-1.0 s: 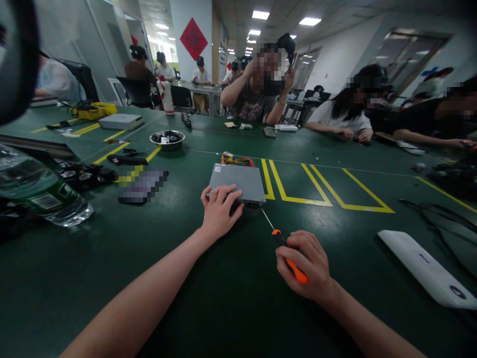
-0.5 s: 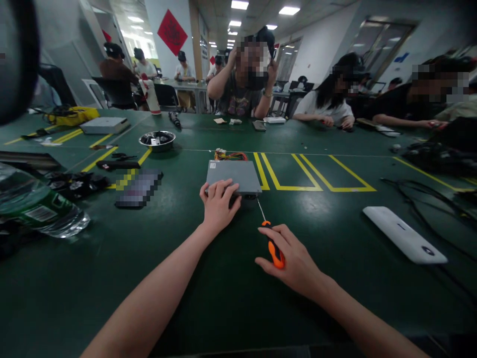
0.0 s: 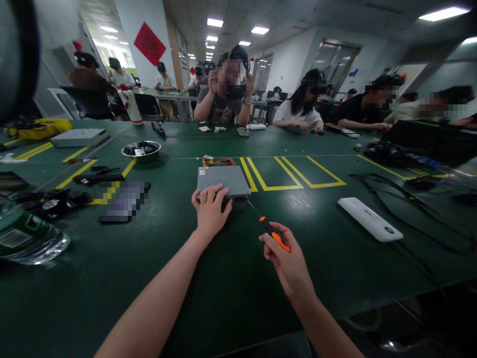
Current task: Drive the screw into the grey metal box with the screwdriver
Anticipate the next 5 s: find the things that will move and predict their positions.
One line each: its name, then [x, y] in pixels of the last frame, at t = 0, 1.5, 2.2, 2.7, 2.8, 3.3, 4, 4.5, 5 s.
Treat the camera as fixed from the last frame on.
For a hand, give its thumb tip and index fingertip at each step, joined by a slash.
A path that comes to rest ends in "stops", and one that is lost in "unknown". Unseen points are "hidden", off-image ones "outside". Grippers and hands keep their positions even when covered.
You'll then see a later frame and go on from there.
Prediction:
orange and black screwdriver: [268, 227] [268, 225] [260, 229] [263, 227] [262, 227] [262, 224] [262, 226] [260, 226] [257, 229]
right hand: [267, 235]/[270, 225] [272, 233]/[269, 225] [264, 239]/[257, 229] [267, 238]/[258, 229] [264, 240]/[254, 230] [265, 237]/[259, 226] [264, 236]/[263, 221] [264, 239]/[256, 228] [262, 241]/[255, 231]

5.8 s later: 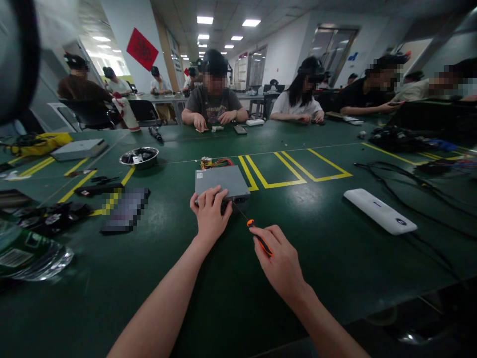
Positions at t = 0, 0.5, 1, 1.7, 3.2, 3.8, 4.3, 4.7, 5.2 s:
orange and black screwdriver: [253, 229] [260, 216] [243, 230] [249, 231] [250, 227] [252, 225] [250, 227] [250, 229] [247, 231]
right hand: [260, 240]/[251, 229] [266, 224]/[258, 217] [248, 255]/[242, 256] [252, 252]/[246, 248] [250, 250]/[249, 234] [254, 242]/[251, 230] [252, 250]/[247, 243] [250, 251]/[247, 244] [249, 253]/[245, 247]

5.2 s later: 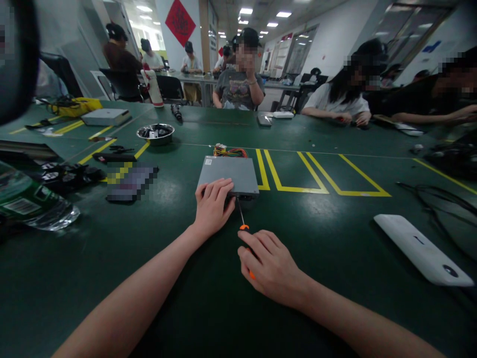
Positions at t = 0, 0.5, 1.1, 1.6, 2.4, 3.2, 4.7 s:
orange and black screwdriver: [245, 234] [248, 236] [246, 235] [248, 235] [248, 235] [268, 237] [267, 236]
right hand: [242, 260]/[239, 251] [246, 256]/[240, 248] [240, 258]/[240, 243] [243, 255]/[242, 247] [242, 256]/[241, 243] [268, 254]/[263, 247] [259, 262]/[261, 239]

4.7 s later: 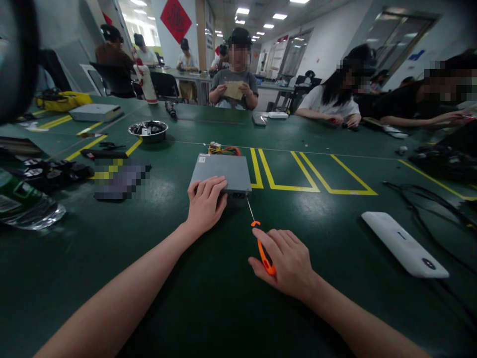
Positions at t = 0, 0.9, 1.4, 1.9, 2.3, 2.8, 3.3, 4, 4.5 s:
right hand: [249, 258]/[252, 235] [251, 256]/[251, 247] [254, 254]/[253, 247] [258, 252]/[254, 247] [258, 252]/[255, 242] [261, 251]/[260, 237] [257, 253]/[256, 236] stops

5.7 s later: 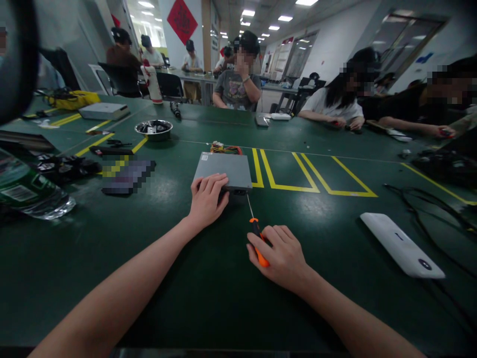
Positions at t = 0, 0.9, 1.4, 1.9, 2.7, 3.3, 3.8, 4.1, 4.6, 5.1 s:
orange and black screwdriver: [256, 227] [259, 225] [257, 227] [257, 226] [258, 225] [263, 222] stops
right hand: [252, 245]/[248, 235] [258, 241]/[254, 232] [259, 245]/[250, 241] [258, 243]/[252, 241] [259, 243]/[255, 237] [265, 237]/[262, 229] [259, 245]/[257, 235] [266, 240]/[259, 233] [258, 238]/[259, 231] [262, 240]/[258, 233]

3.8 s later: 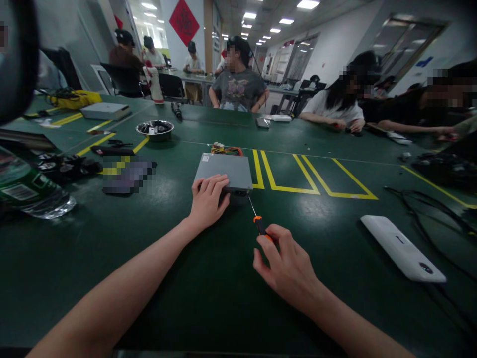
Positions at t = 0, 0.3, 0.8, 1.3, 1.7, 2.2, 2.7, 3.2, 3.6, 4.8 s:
orange and black screwdriver: [260, 225] [263, 221] [260, 223] [263, 222] [263, 222] [258, 223] [261, 225] [247, 220] [245, 220] [232, 228]
right hand: [260, 247]/[258, 237] [267, 242]/[260, 235] [258, 240]/[259, 233] [263, 242]/[259, 235] [262, 242]/[257, 234] [258, 244]/[254, 237] [264, 244]/[261, 237] [253, 240]/[246, 233] [248, 243]/[238, 237] [231, 266]/[227, 249]

